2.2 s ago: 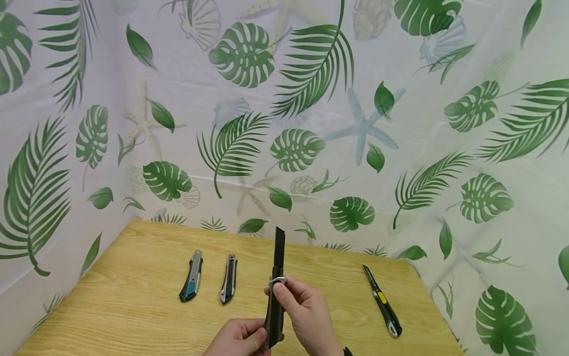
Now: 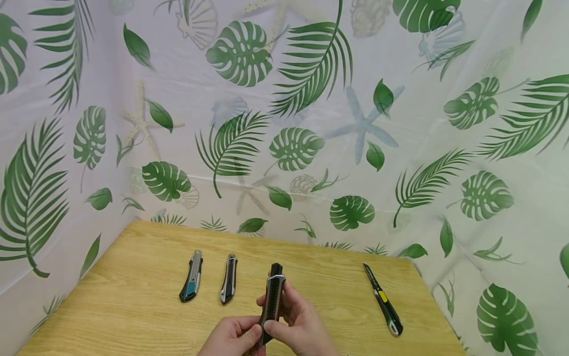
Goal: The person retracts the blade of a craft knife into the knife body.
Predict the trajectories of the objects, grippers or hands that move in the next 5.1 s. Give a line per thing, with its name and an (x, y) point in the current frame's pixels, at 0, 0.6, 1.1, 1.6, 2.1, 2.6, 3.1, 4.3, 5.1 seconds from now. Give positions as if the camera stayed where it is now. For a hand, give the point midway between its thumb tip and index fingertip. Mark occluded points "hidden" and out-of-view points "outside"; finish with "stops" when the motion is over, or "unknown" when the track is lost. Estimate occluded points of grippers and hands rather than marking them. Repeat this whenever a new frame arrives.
black and silver craft knife: (271, 305) (271, 303) (278, 308) (274, 308) (268, 284) (268, 277) (267, 278) stops
left hand: (279, 311) (281, 311) (277, 313) (283, 316) (280, 295) (279, 287) (280, 286) (323, 332) (327, 352)
right hand: (277, 285) (278, 285) (286, 286) (286, 284) (290, 286) (295, 288) (297, 289) (390, 274) (381, 292)

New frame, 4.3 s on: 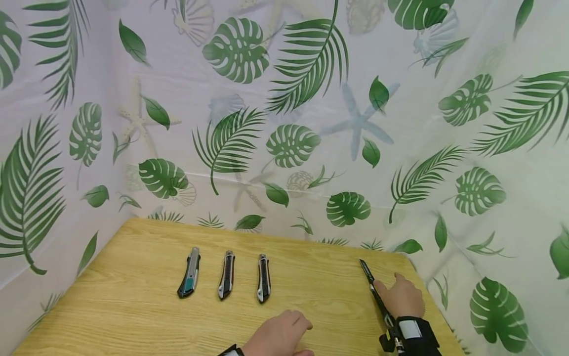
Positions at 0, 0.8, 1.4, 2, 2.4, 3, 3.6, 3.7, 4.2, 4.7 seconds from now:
black craft knife with yellow slider: (380, 300) (376, 294) (376, 293) (376, 291) (341, 267) (273, 279) (267, 282) (267, 282) (264, 285) (262, 285)
left hand: (319, 326) (324, 345) (321, 345) (319, 344) (308, 310) (277, 284) (272, 288) (271, 289) (273, 293) (272, 294)
right hand: (385, 270) (377, 287) (376, 290) (375, 282) (345, 249) (284, 258) (282, 262) (282, 263) (277, 267) (275, 265)

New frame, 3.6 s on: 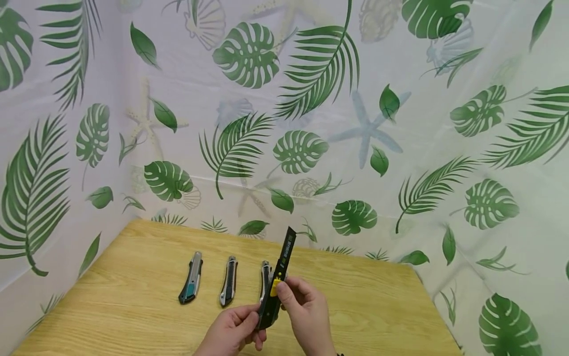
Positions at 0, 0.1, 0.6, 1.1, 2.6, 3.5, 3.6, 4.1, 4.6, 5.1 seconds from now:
black craft knife with yellow slider: (274, 294) (274, 295) (271, 298) (270, 298) (266, 295) (264, 292) (263, 292) (262, 296) (263, 290) hidden
right hand: (287, 271) (287, 272) (283, 276) (281, 274) (273, 279) (272, 279) stops

